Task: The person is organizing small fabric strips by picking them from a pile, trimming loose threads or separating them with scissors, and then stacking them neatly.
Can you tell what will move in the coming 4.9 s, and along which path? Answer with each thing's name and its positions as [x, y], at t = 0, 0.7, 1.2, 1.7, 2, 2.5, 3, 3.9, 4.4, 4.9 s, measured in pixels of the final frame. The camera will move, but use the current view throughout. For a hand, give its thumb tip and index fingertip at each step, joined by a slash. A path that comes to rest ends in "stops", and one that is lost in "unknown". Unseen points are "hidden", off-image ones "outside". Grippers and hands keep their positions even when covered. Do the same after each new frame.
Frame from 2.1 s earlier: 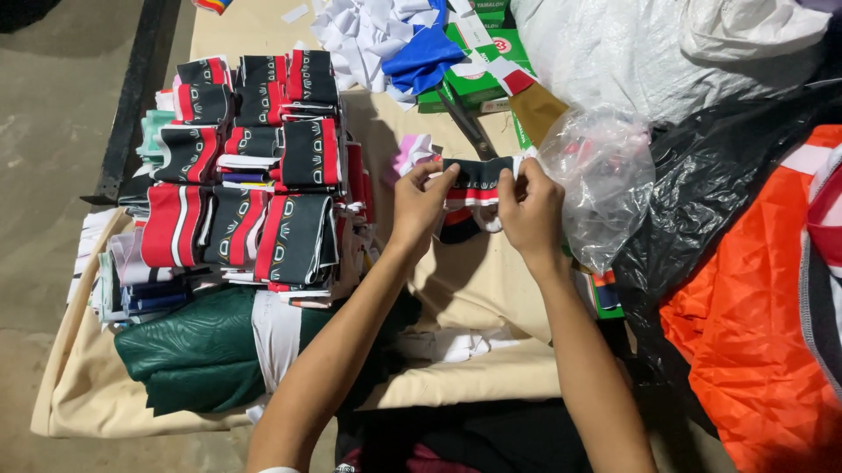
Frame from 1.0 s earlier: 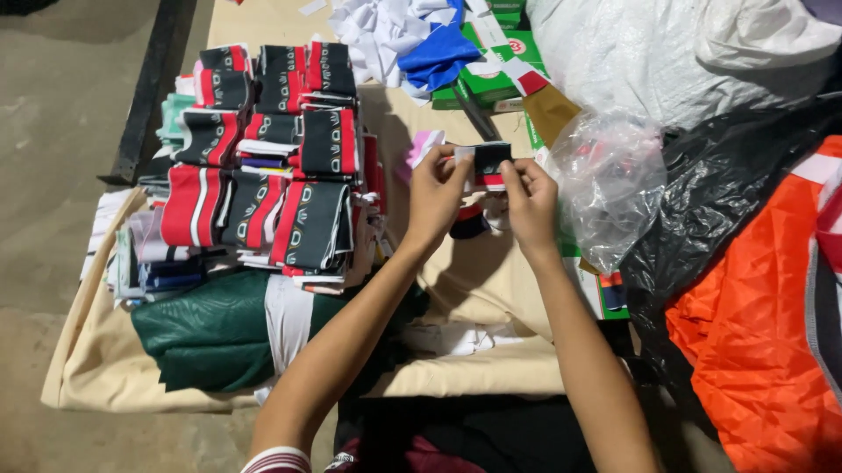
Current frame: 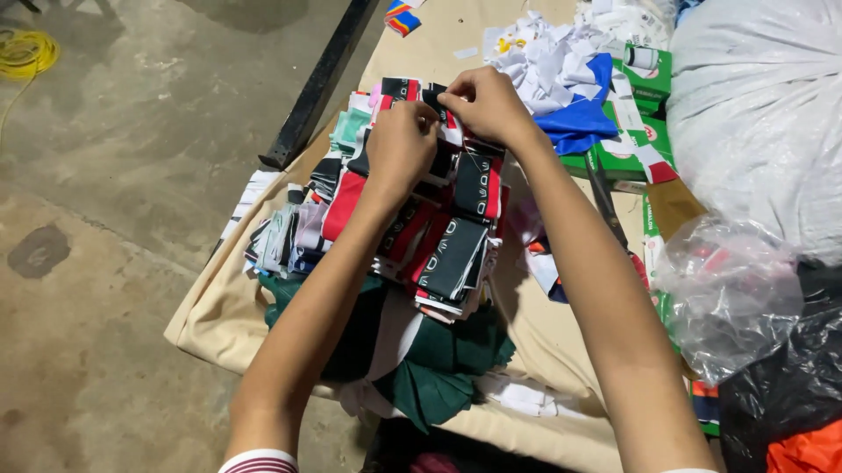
navy and orange fabric strip: [545, 267] [545, 267] [556, 257] [563, 234] [588, 243] [569, 257] [582, 259] [561, 240] [553, 269] [565, 252]
pink and white fabric strip: [529, 217] [529, 217] [529, 217] [529, 217] [588, 214] [638, 220] stops
left hand: [430, 124]/[436, 123] [438, 144]/[439, 144] [565, 247]/[569, 228] [566, 218]/[571, 213] [595, 243]/[597, 193] [597, 261]/[602, 246] [589, 271]/[590, 249] [563, 210]/[558, 199] [584, 217]/[592, 227] [587, 247]/[605, 236]
right hand: [443, 97]/[445, 103] [442, 117]/[443, 125] [570, 262]/[570, 242] [620, 255]/[622, 251] [637, 251]/[637, 251] [626, 257]/[622, 262] [671, 250]/[652, 269] [649, 258]/[639, 252] [631, 273]/[614, 253] [615, 259]/[608, 263]

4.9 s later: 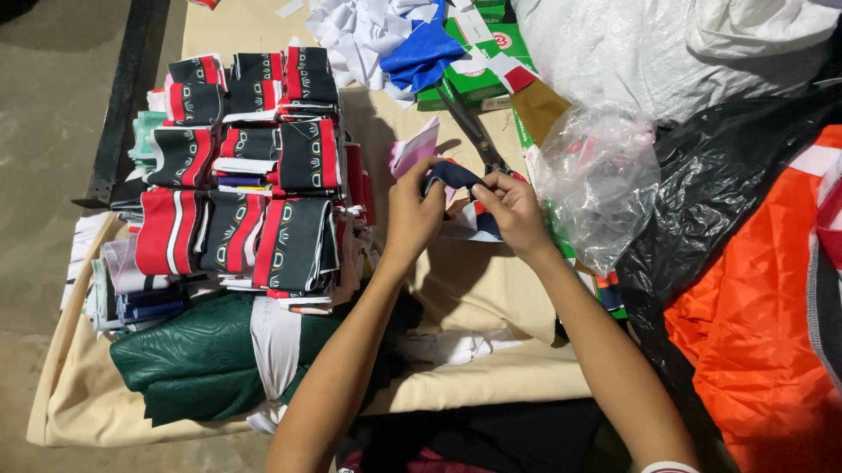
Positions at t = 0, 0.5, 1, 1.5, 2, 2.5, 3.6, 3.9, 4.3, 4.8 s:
navy and orange fabric strip: [460, 191] [471, 201] [449, 201] [476, 212] [457, 202] [450, 202] [447, 191] [445, 194] [449, 195] [466, 186]
left hand: [438, 184]/[451, 167] [461, 188]/[473, 179] [430, 173]/[441, 180] [474, 208]/[477, 183] [447, 189]/[440, 182] [440, 159]/[448, 177] [451, 172]/[433, 163] [443, 174]/[427, 164] [445, 160]/[441, 171] [464, 194]/[449, 150]
right hand: [475, 186]/[473, 192] [482, 178]/[477, 187] [451, 204]/[455, 205] [477, 183]/[487, 209] [465, 193]/[469, 196] [478, 173]/[476, 180] [480, 177]/[483, 163] [471, 198]/[468, 178] [487, 172]/[487, 183] [488, 168]/[484, 160]

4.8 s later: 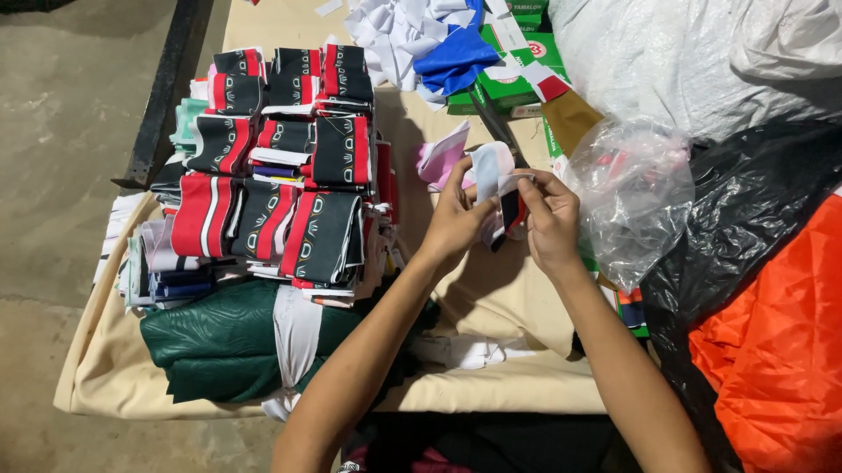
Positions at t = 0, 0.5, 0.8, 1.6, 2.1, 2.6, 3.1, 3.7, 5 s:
navy and orange fabric strip: [497, 194] [474, 192] [486, 196] [506, 204] [505, 200] [511, 211] [510, 246] [490, 229] [519, 191]
left hand: [495, 202]/[483, 157] [460, 161]/[459, 140] [489, 180]/[479, 145] [507, 175]/[520, 166] [492, 168]/[509, 183] [500, 107]/[507, 110] [459, 119]/[458, 125] [417, 121]/[428, 117] [522, 191]/[530, 165]
right hand: [521, 178]/[518, 169] [489, 199]/[488, 196] [500, 197]/[495, 193] [511, 178]/[517, 175] [503, 182]/[518, 173] [499, 268]/[506, 301] [560, 324]/[541, 335] [554, 296]/[552, 295] [527, 167]/[512, 193]

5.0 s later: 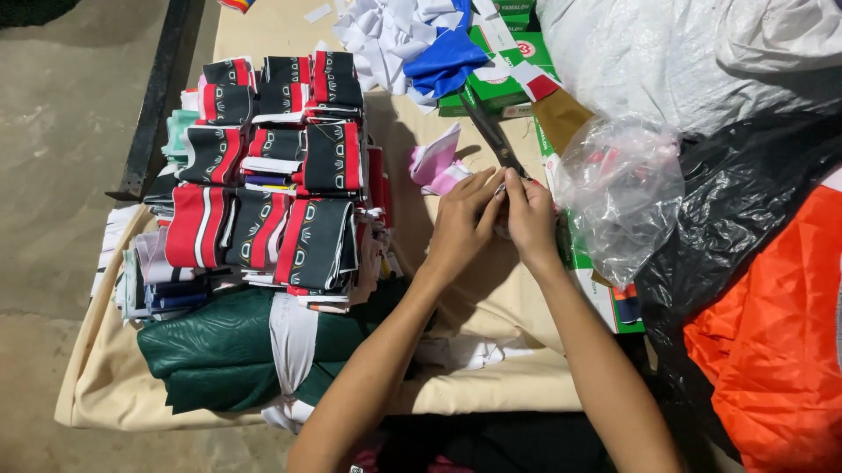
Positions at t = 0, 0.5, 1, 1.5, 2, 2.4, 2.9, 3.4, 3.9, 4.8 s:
navy and orange fabric strip: [501, 194] [481, 188] [489, 222] [473, 236] [494, 221] [498, 233] [494, 208] [321, 179] [219, 84] [226, 90]
left hand: [503, 195]/[509, 169] [456, 184]/[456, 200] [475, 185]/[514, 183] [471, 183]/[476, 164] [482, 196]/[520, 184] [475, 224]/[517, 176] [491, 201]/[487, 192] [294, 182]/[260, 156] [191, 84]/[175, 94] [201, 88]/[191, 95]
right hand: [509, 171]/[496, 196] [511, 162]/[496, 174] [504, 261]/[493, 271] [493, 276]/[479, 291] [495, 215]/[490, 235] [505, 201]/[489, 222] [511, 192]/[520, 224] [326, 157]/[328, 148] [186, 57]/[198, 57] [202, 72]/[210, 50]

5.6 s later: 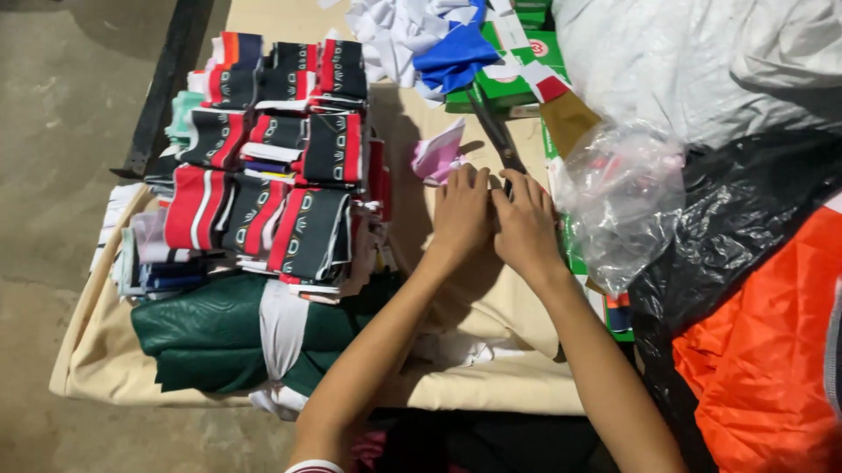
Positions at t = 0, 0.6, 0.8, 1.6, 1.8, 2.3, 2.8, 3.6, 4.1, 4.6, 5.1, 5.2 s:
pink and white fabric strip: [439, 155] [439, 155] [443, 163] [489, 193] [489, 201] [511, 206] [514, 168] [479, 199] [486, 192] [469, 215] [495, 211] [494, 214]
left hand: [488, 205]/[485, 171] [485, 195]/[486, 182] [504, 188]/[502, 182] [468, 152]/[455, 139] [451, 159]/[434, 135] [530, 199]/[537, 231] [487, 177]/[560, 220] [456, 142]/[485, 121] [450, 137]/[465, 132] [455, 152]/[459, 133] [488, 176]/[482, 151] [473, 162]/[496, 154]
right hand: [509, 225]/[494, 195] [499, 209]/[497, 180] [505, 193]/[503, 176] [536, 201]/[550, 207] [568, 210]/[587, 210] [578, 128]/[587, 132] [634, 71]/[640, 82] [514, 230]/[519, 218] [497, 226]/[505, 220] [502, 243]/[510, 231] [489, 160]/[495, 158] [486, 170]/[490, 167]

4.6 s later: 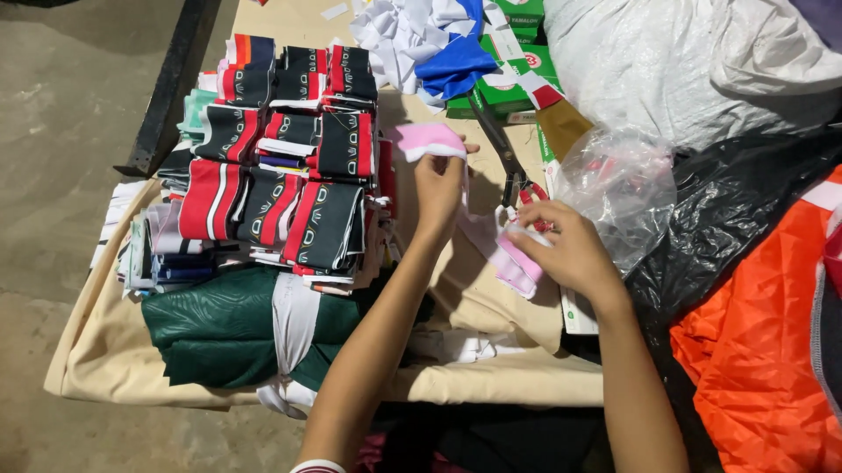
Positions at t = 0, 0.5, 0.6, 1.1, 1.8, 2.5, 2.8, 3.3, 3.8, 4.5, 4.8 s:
pink and white fabric strip: [474, 217] [499, 213] [498, 215] [514, 218] [505, 214] [493, 195] [494, 202] [524, 218] [513, 197] [504, 187] [491, 166]
left hand: [463, 155]/[466, 137] [495, 177]/[487, 154] [480, 164]/[501, 157] [498, 199]/[511, 146] [486, 147]/[492, 171] [470, 136]/[481, 144] [454, 109]/[464, 117] [443, 129]/[450, 138] [442, 141]/[445, 149] [447, 127]/[448, 142] [481, 105]/[486, 109]
right hand: [511, 239]/[518, 228] [497, 160]/[502, 159] [496, 168]/[499, 166] [532, 170]/[529, 182] [514, 170]/[514, 169] [500, 204]/[504, 209] [499, 274]/[518, 303] [584, 264]/[578, 292] [577, 229]/[577, 263] [588, 191]/[596, 191] [539, 147]/[549, 141]

